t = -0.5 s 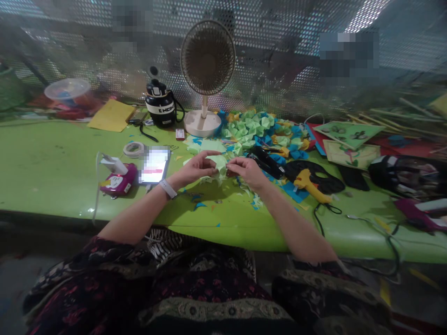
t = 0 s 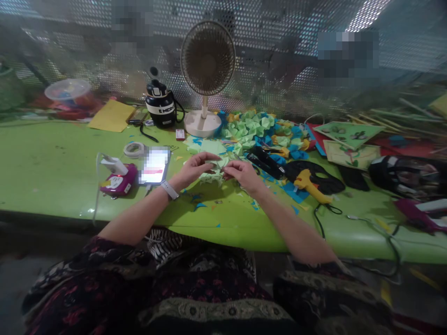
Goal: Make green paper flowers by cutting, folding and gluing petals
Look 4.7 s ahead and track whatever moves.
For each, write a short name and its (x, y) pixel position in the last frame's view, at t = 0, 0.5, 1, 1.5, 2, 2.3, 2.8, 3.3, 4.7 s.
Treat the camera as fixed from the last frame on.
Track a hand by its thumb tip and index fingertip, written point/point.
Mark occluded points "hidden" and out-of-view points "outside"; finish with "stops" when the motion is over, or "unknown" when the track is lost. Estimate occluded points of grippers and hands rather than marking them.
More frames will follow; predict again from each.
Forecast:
right hand: (222, 169)/(225, 172) (223, 168)/(226, 171) (224, 168)/(227, 172) (223, 168)/(227, 173) (223, 168)/(221, 156) (224, 171)/(219, 161) stops

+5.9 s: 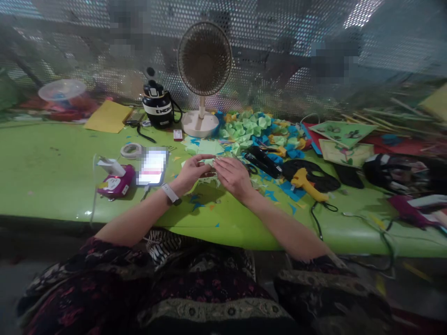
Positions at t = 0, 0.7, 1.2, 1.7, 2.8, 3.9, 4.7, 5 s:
left hand: (214, 167)/(215, 158) (214, 164)/(213, 164) (212, 160)/(214, 160) (210, 158)/(212, 154) (216, 169)/(219, 163) (214, 162)/(214, 159) (210, 168)/(219, 161) (209, 166)/(218, 160)
right hand: (217, 171)/(209, 164) (221, 165)/(220, 167) (224, 163)/(224, 165) (226, 162)/(228, 164) (223, 166)/(221, 168) (231, 159)/(228, 157) (225, 168)/(219, 163) (228, 166)/(220, 163)

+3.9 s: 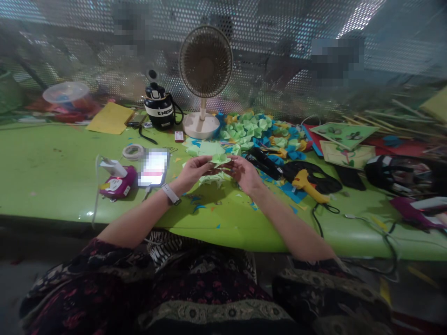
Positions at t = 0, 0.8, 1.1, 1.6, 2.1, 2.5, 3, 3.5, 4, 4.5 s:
light green paper flower: (221, 161) (220, 167) stops
left hand: (215, 163)/(215, 161) (211, 169)/(220, 162) (209, 167)/(219, 161) (208, 168)/(217, 165) (208, 169)/(219, 163) (209, 170)/(218, 165) (210, 170)/(217, 165) (214, 172)/(215, 170) (214, 175)/(213, 177) (213, 173)/(212, 179)
right hand: (232, 161)/(229, 158) (226, 169)/(220, 164) (228, 167)/(221, 164) (223, 169)/(220, 168) (223, 171)/(217, 168) (224, 170)/(218, 167) (222, 170)/(218, 167) (220, 172)/(222, 178) (221, 172)/(223, 180) (217, 174)/(219, 174)

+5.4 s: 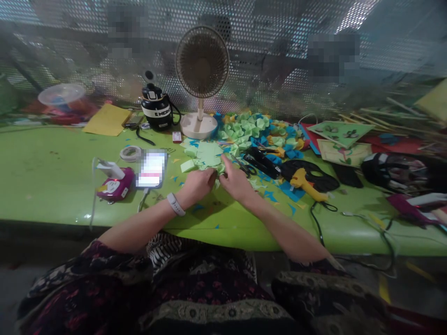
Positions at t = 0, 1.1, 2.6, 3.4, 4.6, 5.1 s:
light green paper flower: (219, 170) (216, 181) (219, 161) (219, 164) (217, 170) (218, 170)
left hand: (212, 174)/(211, 178) (210, 188)/(212, 186) (217, 166)/(215, 161) (215, 169)/(216, 162) (211, 174)/(213, 172) (213, 176)/(215, 176)
right hand: (222, 174)/(220, 155) (219, 188)/(211, 159) (220, 167)/(221, 157) (220, 168)/(223, 163) (219, 178)/(214, 163) (219, 178)/(213, 165)

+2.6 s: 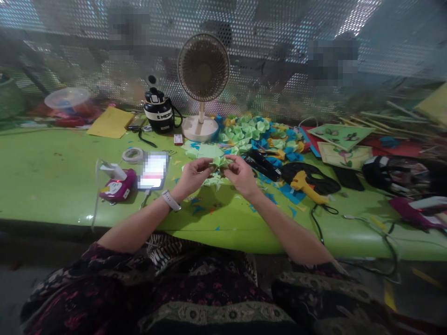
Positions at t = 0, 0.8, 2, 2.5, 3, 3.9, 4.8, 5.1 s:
light green paper flower: (219, 163) (219, 166) (217, 172) (218, 172) (220, 166) (218, 168) hidden hidden
left hand: (217, 168)/(216, 163) (215, 171)/(217, 165) (212, 176)/(214, 174) (214, 178)/(216, 178) (212, 164)/(213, 161) (210, 170)/(207, 173) (190, 167)/(190, 162) (190, 170)/(192, 163)
right hand: (221, 169)/(222, 159) (220, 170)/(224, 165) (220, 180)/(215, 165) (219, 180)/(214, 167) (221, 170)/(224, 167) (225, 173)/(225, 174) (249, 163)/(247, 160) (249, 172)/(251, 169)

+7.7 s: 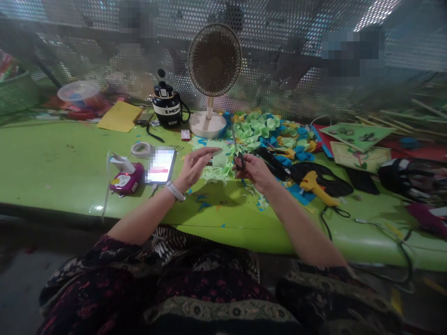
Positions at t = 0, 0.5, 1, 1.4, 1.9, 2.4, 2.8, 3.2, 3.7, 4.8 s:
black-handled scissors: (238, 158) (233, 160) (229, 162) (228, 163) (229, 164) (226, 167) stops
folded light green paper square: (212, 154) (212, 151) (212, 149) (210, 146) stops
left hand: (214, 155)/(219, 151) (214, 153)/(211, 146) (213, 153)/(205, 150) (214, 151)/(208, 154) (215, 150)/(207, 154) (216, 150)/(208, 155) stops
right hand: (234, 159)/(237, 161) (230, 165)/(231, 166) (227, 170)/(228, 170) (225, 174)/(229, 171) (223, 175)/(229, 173) stops

